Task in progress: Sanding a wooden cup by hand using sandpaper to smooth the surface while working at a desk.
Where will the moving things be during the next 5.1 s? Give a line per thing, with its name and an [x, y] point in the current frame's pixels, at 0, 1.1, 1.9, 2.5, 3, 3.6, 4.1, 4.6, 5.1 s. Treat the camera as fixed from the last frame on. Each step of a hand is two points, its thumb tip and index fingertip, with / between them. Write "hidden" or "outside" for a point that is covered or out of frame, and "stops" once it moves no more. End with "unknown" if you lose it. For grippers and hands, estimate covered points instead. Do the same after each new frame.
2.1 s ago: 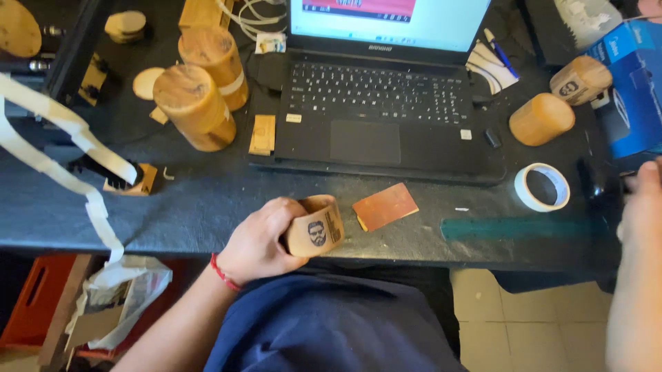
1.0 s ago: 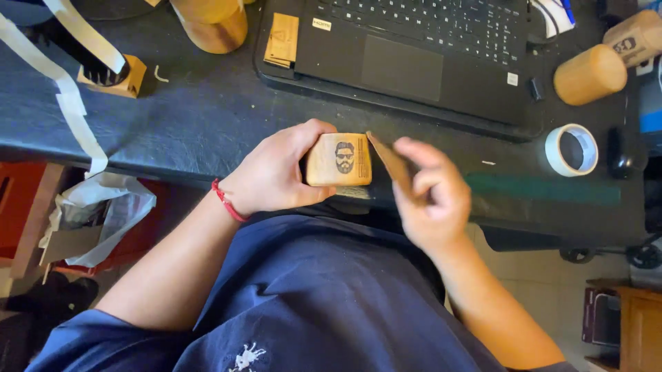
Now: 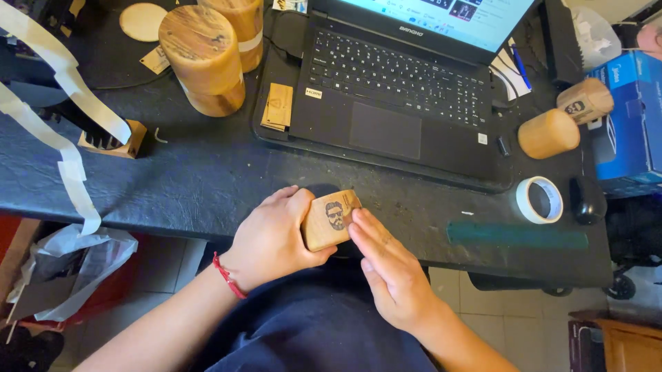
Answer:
wooden cup engraved with a bearded face: [331, 219] [332, 222] [334, 220] [332, 221] [332, 215] [338, 218] [344, 210] [343, 215] [337, 217]
reddish-brown sandpaper piece: [359, 219] hidden [350, 184] [341, 187] [332, 211] [344, 187] [344, 204] [359, 203] [347, 192]
left hand: [331, 254]/[309, 216] [336, 249]/[311, 219] [341, 246]/[310, 217] [340, 245]/[311, 216] [336, 243]/[325, 199] [342, 243]/[320, 216] [342, 237]/[318, 220] [341, 242]/[319, 220] [356, 255]/[319, 220]
right hand: [365, 260]/[353, 227] [355, 267]/[348, 226] [362, 226]/[353, 187] [353, 241]/[343, 199] [339, 263]/[330, 225] [356, 239]/[351, 201] [338, 260]/[328, 219] [363, 255]/[355, 215] [340, 250]/[330, 210]

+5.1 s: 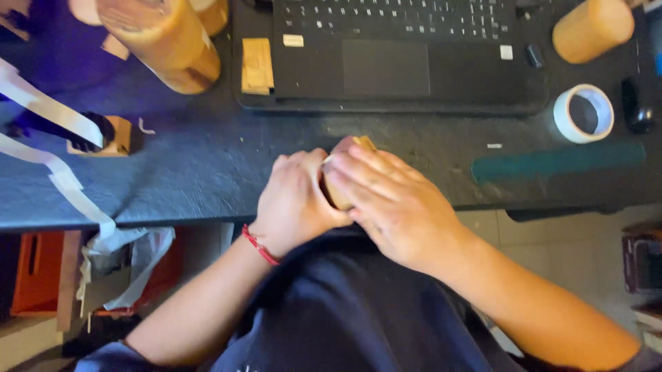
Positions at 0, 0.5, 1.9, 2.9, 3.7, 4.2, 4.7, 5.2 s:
reddish-brown sandpaper piece: [345, 151] [359, 166] [365, 145] [367, 131] [363, 163] [366, 176] [355, 157] [354, 176]
left hand: [370, 214]/[327, 183] [353, 199]/[327, 185] [356, 217]/[331, 184] [359, 213]/[332, 180] [358, 233]/[346, 159] [359, 219]/[331, 189] [375, 228]/[341, 184] [352, 205]/[335, 193]
right hand: [350, 213]/[333, 173] [369, 226]/[354, 186] [392, 157]/[366, 136] [384, 188]/[372, 136] [378, 210]/[364, 168] [378, 229]/[368, 188] [355, 222]/[341, 177] [364, 242]/[350, 197]

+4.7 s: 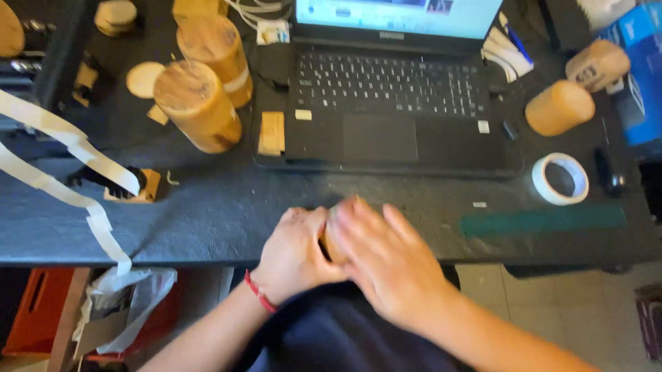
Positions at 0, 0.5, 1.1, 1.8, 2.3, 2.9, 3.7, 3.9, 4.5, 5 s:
wooden cup engraved with a bearded face: [336, 238] [346, 229] [342, 231] [348, 225] [338, 234] [341, 233] [347, 229] stops
reddish-brown sandpaper piece: [346, 209] [345, 225] [347, 217] [339, 227] [345, 202] [347, 199] [364, 199] [372, 208] [370, 207] [358, 195]
left hand: [365, 273]/[336, 231] [345, 251]/[330, 240] [346, 259]/[328, 241] [347, 249]/[323, 243] [352, 257]/[333, 232] [351, 268]/[329, 234] [351, 267]/[329, 231] [351, 266]/[329, 233] [346, 261]/[328, 234] [348, 266]/[331, 230]
right hand: [346, 267]/[334, 225] [354, 287]/[340, 243] [356, 273]/[343, 231] [344, 289]/[331, 247] [354, 252]/[338, 218] [364, 244]/[348, 206] [383, 227]/[368, 197] [391, 249]/[375, 208] [373, 262]/[373, 206] [363, 238]/[364, 190]

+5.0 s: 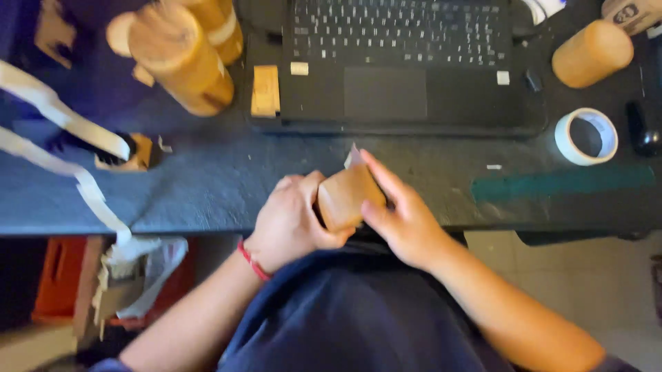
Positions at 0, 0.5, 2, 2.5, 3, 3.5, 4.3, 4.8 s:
wooden cup engraved with a bearded face: [349, 197] [333, 191] [331, 196] [330, 184] [329, 190] [334, 189] [325, 207] [335, 204]
reddish-brown sandpaper piece: [356, 159] [354, 171] [346, 163] [357, 165] [354, 184] [341, 153] [322, 182] [325, 165]
left hand: [346, 234]/[329, 196] [343, 231]/[328, 171] [340, 231]/[309, 201] [342, 220]/[309, 197] [341, 226]/[309, 199] [337, 229]/[316, 190] [343, 244]/[322, 178] [336, 243]/[318, 199]
right hand: [361, 205]/[363, 153] [358, 219]/[355, 172] [361, 204]/[352, 160] [361, 220]/[358, 174] [358, 236]/[352, 188] [337, 214]/[347, 148] [325, 241]/[318, 200] [324, 244]/[326, 168]

